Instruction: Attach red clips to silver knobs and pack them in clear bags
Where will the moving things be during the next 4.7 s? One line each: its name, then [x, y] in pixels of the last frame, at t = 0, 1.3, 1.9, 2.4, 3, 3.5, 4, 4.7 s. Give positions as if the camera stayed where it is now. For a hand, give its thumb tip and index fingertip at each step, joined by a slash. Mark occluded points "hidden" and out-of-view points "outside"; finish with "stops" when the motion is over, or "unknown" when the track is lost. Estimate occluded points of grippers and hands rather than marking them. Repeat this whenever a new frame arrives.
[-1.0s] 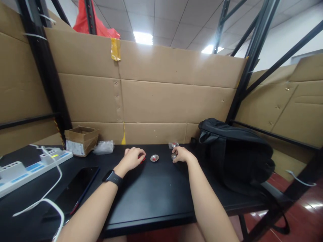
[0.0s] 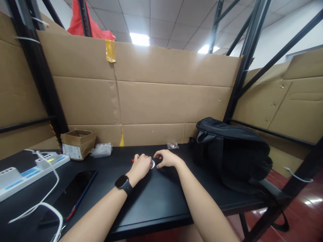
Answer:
silver knob: [152, 164] [173, 157] stops
silver knob: [173, 145] [173, 145] [175, 148] [177, 150] [168, 143] [145, 149] stops
small clear plastic bag: [173, 145] [173, 145] [173, 145] [176, 150] [165, 143] [143, 149] stops
left hand: [150, 163]/[150, 167] [139, 156]/[140, 154] [139, 152]/[140, 154] [140, 150]/[141, 154] [148, 153]/[150, 153] [146, 151]/[142, 141] [141, 148]/[141, 146] [142, 150]/[144, 151]
right hand: [158, 169]/[154, 159] [175, 158]/[173, 147] [173, 144]/[174, 140] [180, 153]/[176, 146] [169, 142]/[168, 141] [147, 152]/[150, 150] [149, 149]/[150, 147] [150, 149]/[150, 149]

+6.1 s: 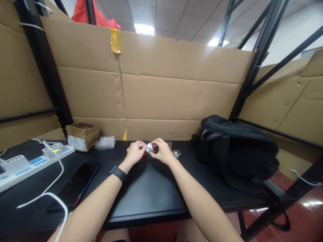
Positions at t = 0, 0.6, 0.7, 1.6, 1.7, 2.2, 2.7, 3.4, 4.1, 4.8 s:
silver knob: [150, 147] [152, 146] [151, 145] [149, 146] [149, 146] [173, 149] [176, 151] hidden hidden hidden
silver knob: hidden [153, 155] [153, 155] [153, 155] [153, 155] [153, 155] [153, 156] [154, 157] [153, 148] [174, 151]
left hand: [147, 146]/[148, 149] [151, 149]/[152, 147] [152, 148]/[154, 146] [148, 147]/[149, 146] [146, 146]/[146, 146] [150, 153]/[150, 151] [157, 156]/[157, 160] [152, 157]/[153, 159] [153, 149]/[150, 147] [142, 153]/[145, 153]
right hand: [151, 154]/[150, 145] [153, 152]/[153, 141] [152, 152]/[152, 141] [151, 152]/[151, 141] [151, 152]/[150, 141] [175, 154]/[170, 145] [176, 157]/[174, 148] [173, 147]/[169, 145] [150, 156]/[151, 144] [172, 155]/[175, 150]

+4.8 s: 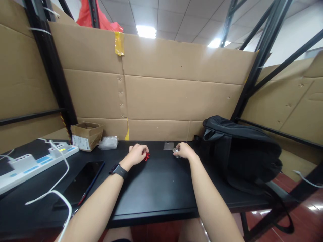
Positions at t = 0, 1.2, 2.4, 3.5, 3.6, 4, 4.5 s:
left hand: [144, 153]/[147, 153] [147, 150]/[150, 146] [136, 139]/[137, 139] unknown
right hand: [174, 155]/[177, 150] [161, 152]/[160, 149] [158, 146]/[153, 144] [161, 147]/[157, 145] [162, 146]/[159, 144] [172, 157]/[173, 146] [168, 153]/[171, 148]

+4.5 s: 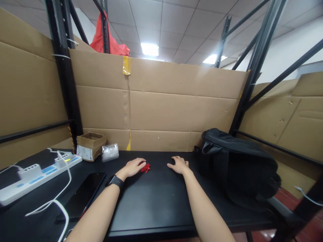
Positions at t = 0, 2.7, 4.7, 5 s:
left hand: [146, 164]/[146, 162] [154, 162]/[157, 166] unknown
right hand: [168, 164]/[172, 159] [179, 173]/[178, 166] unknown

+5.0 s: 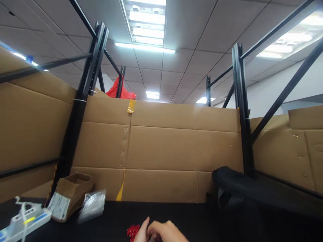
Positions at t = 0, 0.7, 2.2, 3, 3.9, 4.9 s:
silver knob: hidden [185, 215] [186, 223] [186, 219] [184, 224] [185, 222]
left hand: [151, 208]/[162, 219] [156, 223]/[158, 227] outside/[163, 238] [161, 228]/[162, 235] [133, 211]/[135, 211] [134, 218]/[138, 215]
right hand: outside [183, 221]/[182, 208] [185, 230]/[183, 216] [185, 228]/[183, 212] [176, 230]/[179, 210] [184, 225]/[182, 215]

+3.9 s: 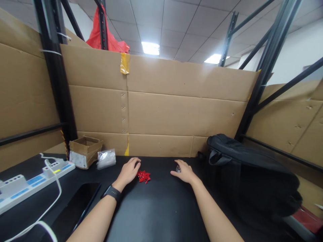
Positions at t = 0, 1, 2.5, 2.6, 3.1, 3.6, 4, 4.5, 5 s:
silver knob: [178, 169] [179, 167] [180, 168] [180, 168] [180, 166] [156, 166] stops
left hand: [140, 162]/[141, 161] [141, 166]/[144, 164] [154, 170]/[155, 169] [153, 168]/[155, 169] [153, 168]/[154, 169] [153, 167]/[154, 167] [155, 166]/[156, 168] stops
right hand: [172, 172]/[175, 160] [178, 169]/[177, 163] [180, 171]/[178, 168] [180, 171]/[178, 165] [180, 170]/[178, 162] [156, 174]/[157, 161] [155, 173]/[157, 162] stops

